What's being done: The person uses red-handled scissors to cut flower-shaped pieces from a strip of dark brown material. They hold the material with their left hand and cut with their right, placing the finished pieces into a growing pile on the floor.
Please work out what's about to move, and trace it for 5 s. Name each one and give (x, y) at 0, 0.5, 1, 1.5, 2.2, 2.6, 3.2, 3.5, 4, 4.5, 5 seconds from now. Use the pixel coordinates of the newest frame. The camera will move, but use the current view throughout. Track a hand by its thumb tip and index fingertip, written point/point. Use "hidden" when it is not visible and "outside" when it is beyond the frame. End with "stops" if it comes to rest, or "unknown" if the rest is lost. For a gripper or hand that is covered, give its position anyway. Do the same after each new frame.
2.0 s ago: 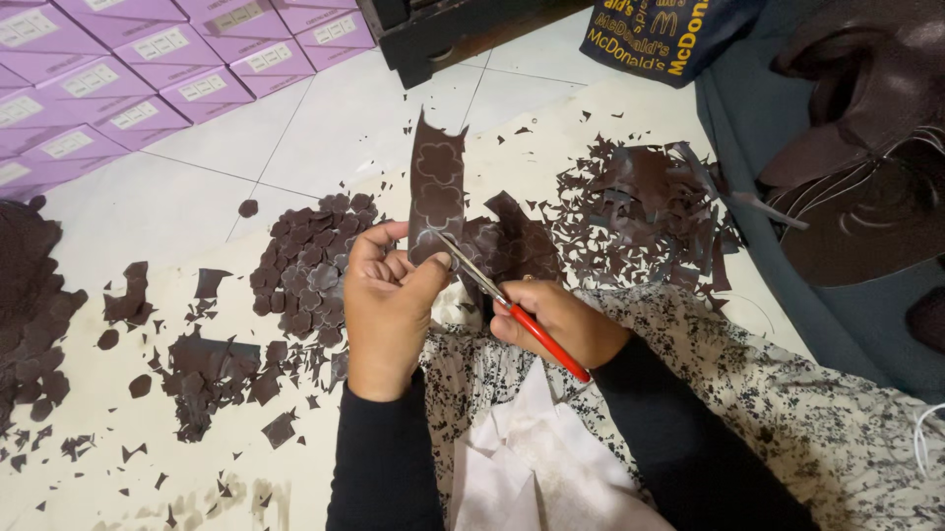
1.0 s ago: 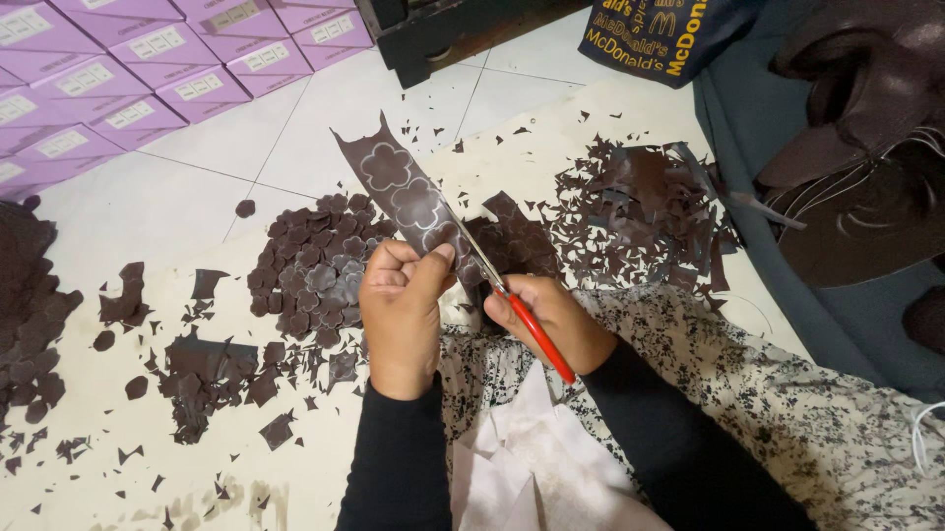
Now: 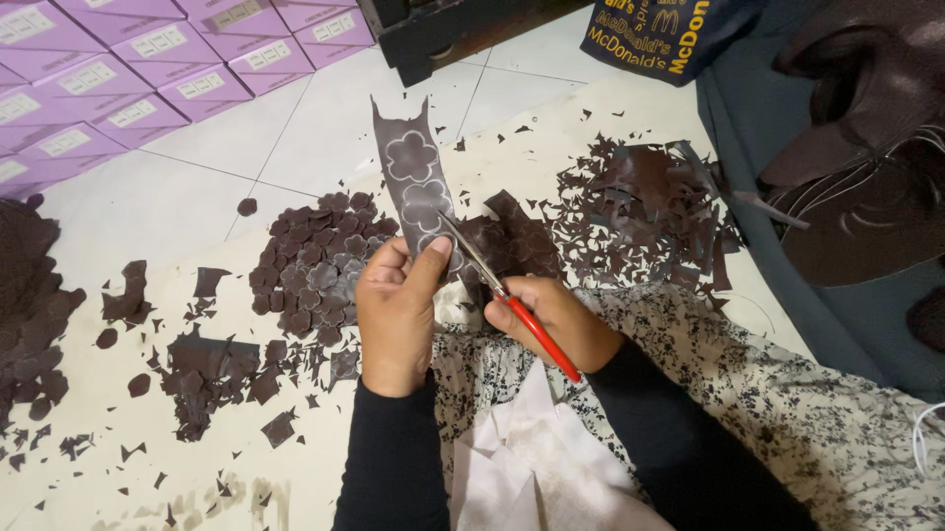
red-handled scissors: (506, 295) (514, 294) (490, 321) (485, 326) (477, 340) (464, 353) (455, 359) (452, 362) (442, 383) (449, 378) (432, 398)
dark brown strip with flower outlines: (416, 180) (433, 177) (444, 219) (438, 227) (441, 254) (451, 266) (434, 268) (427, 272) (443, 314) (444, 307) (434, 358)
left hand: (437, 243)/(441, 244) (437, 242)/(438, 237) (429, 280)/(436, 285) (422, 289)/(430, 291) (400, 296)/(410, 299) (403, 305)/(414, 303) (395, 316)/(406, 313) (384, 323)/(395, 319) (382, 342)/(389, 347) (374, 337)/(383, 341) (373, 355)/(382, 356)
right hand: (486, 307)/(491, 327) (495, 305)/(512, 329) (475, 334)/(487, 352) (469, 339)/(489, 360) (458, 355)/(471, 371) (446, 371)/(461, 380) (434, 371)/(455, 381) (431, 376)/(450, 390) (422, 402)/(435, 405) (430, 396)/(445, 406) (411, 416)/(432, 417)

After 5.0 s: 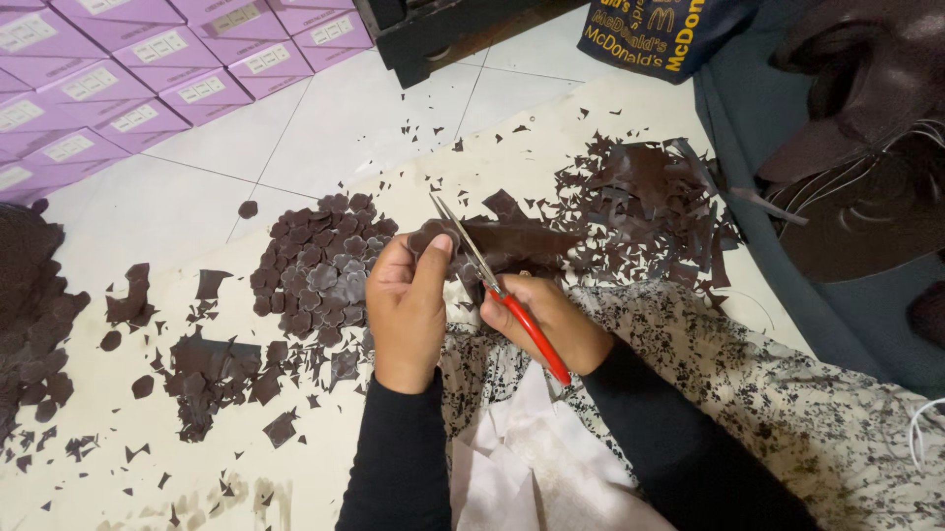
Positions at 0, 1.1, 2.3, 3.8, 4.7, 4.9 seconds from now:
red-handled scissors: (499, 292) (465, 309) (502, 283) (497, 267) (511, 273) (562, 256)
dark brown strip with flower outlines: (505, 242) (466, 272) (508, 239) (497, 219) (535, 258) (535, 258)
dark brown flower cutout: (431, 240) (394, 266) (432, 238) (410, 208) (449, 231) (478, 248)
left hand: (439, 238)/(447, 241) (406, 262)/(414, 264) (439, 240)/(451, 236) (422, 211)/(433, 216) (455, 231)/(461, 225) (487, 253)/(494, 250)
right hand: (481, 304)/(496, 320) (449, 320)/(464, 339) (487, 292)/(504, 316) (480, 279)/(492, 305) (498, 282)/(506, 305) (549, 265)/(548, 291)

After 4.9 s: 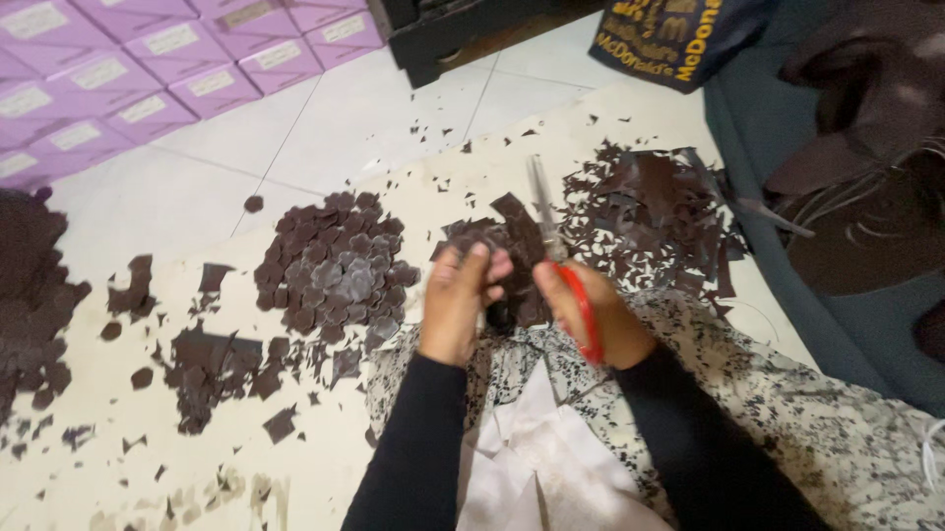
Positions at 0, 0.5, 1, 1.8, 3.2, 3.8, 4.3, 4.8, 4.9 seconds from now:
red-handled scissors: (558, 260) (613, 259) (615, 255) (600, 256) (645, 305) (595, 278) (592, 275) (592, 266) (594, 242)
dark brown strip with flower outlines: (524, 263) (524, 263) (524, 263) (524, 263) (524, 263) (524, 263) (524, 263) (506, 237) (500, 215)
dark brown flower cutout: (471, 248) (359, 285) hidden hidden hidden hidden hidden hidden hidden
left hand: (480, 254)/(487, 251) (390, 268)/(363, 276) (494, 272)/(476, 246) (510, 255)/(509, 247) (545, 285)/(547, 261) (552, 276)/(515, 237) (530, 270)/(516, 262) (500, 236)/(501, 232) (497, 226)/(500, 218)
right hand: (545, 268)/(543, 296) (602, 251)/(601, 293) (599, 241)/(596, 273) (573, 240)/(577, 274) (618, 303)/(619, 335) (565, 274)/(576, 303) (563, 269)/(567, 297) (561, 266)/(572, 292) (558, 246)/(567, 264)

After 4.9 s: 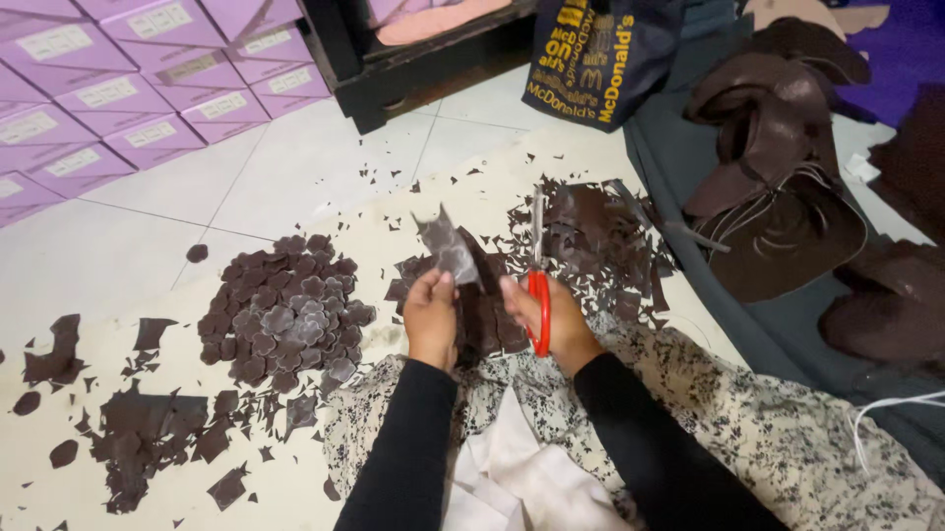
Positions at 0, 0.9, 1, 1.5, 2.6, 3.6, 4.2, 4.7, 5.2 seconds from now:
red-handled scissors: (539, 274) (621, 250) (610, 250) (581, 257) (509, 330) (510, 331) stops
dark brown strip with flower outlines: (449, 254) (488, 250) (485, 269) (468, 267) (439, 288) (441, 287) (436, 289) (442, 293) (437, 297)
left hand: (448, 265)/(450, 257) (500, 266)/(517, 280) (503, 281)/(511, 275) (487, 273)/(492, 269) (443, 277)/(451, 281) (447, 280)/(457, 285) (441, 283)/(452, 290) (452, 286)/(456, 301) (447, 292)/(451, 305)
right hand: (506, 280)/(516, 297) (547, 276)/(560, 263) (548, 280)/(562, 265) (519, 276)/(536, 264) (479, 368)/(490, 346) (485, 350)/(499, 354) (491, 344)/(505, 358) (495, 354)/(513, 350) (492, 356)/(525, 354)

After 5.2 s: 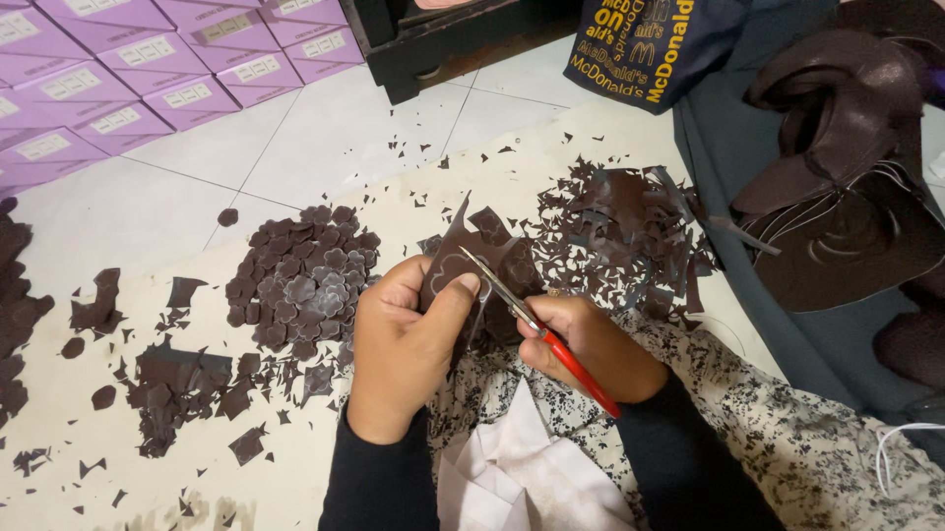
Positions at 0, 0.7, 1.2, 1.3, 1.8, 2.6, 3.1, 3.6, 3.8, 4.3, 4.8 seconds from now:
red-handled scissors: (537, 327) (538, 320) (534, 316) (534, 317) (530, 307) (515, 311) (529, 310) (529, 307) (528, 307) (529, 314) (531, 315)
dark brown strip with flower outlines: (456, 285) (477, 287) (478, 279) (477, 279) (459, 268) (446, 257) (466, 262) (446, 257) (442, 258) (436, 261) (431, 255)
left hand: (467, 279)/(470, 293) (479, 274)/(495, 284) (479, 264)/(502, 261) (479, 264)/(502, 260) (473, 249)/(439, 249) (467, 250)/(477, 245) (486, 256)/(495, 262) (469, 253)/(470, 244) (467, 253)/(468, 246) (465, 267)/(470, 260) (465, 263)/(466, 263)
right hand: (511, 349)/(546, 348) (519, 335)/(536, 344) (511, 328)/(510, 339) (508, 327)/(518, 344) (502, 321)/(546, 329) (493, 317)/(490, 335) (508, 308)/(488, 305) (506, 313)/(516, 331) (505, 316)/(523, 339) (507, 322)/(521, 338) (507, 329)/(518, 339)

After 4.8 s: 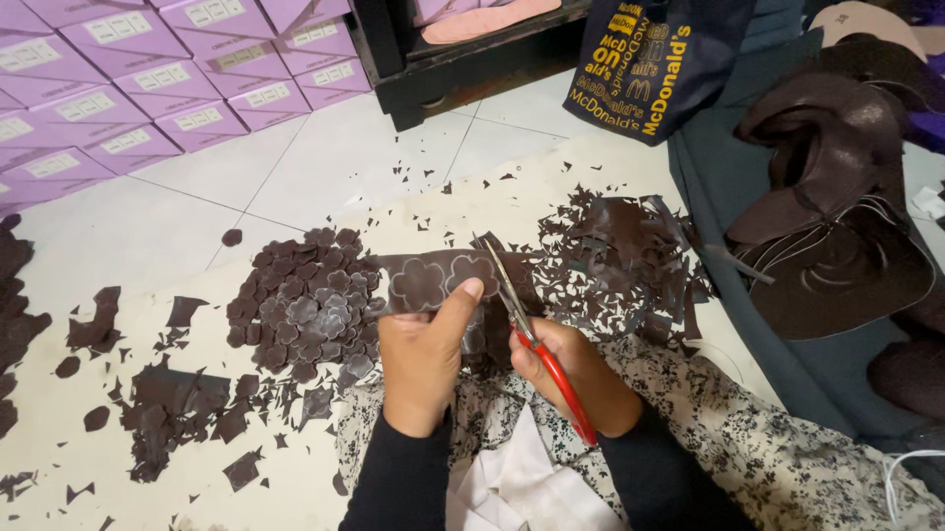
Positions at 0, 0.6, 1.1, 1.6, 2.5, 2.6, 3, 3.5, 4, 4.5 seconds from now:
dark brown strip with flower outlines: (437, 280) (424, 275) (421, 275) (422, 276) (446, 295) (444, 296) (425, 292) (430, 271) (418, 256) (435, 253)
left hand: (470, 288)/(471, 288) (455, 291)/(462, 304) (455, 295)/(460, 298) (452, 290)/(458, 284) (480, 289)/(483, 282) (477, 290)/(478, 281) (458, 293)/(459, 283) (462, 290)/(460, 278) (440, 280)/(445, 274) (468, 286)/(466, 276)

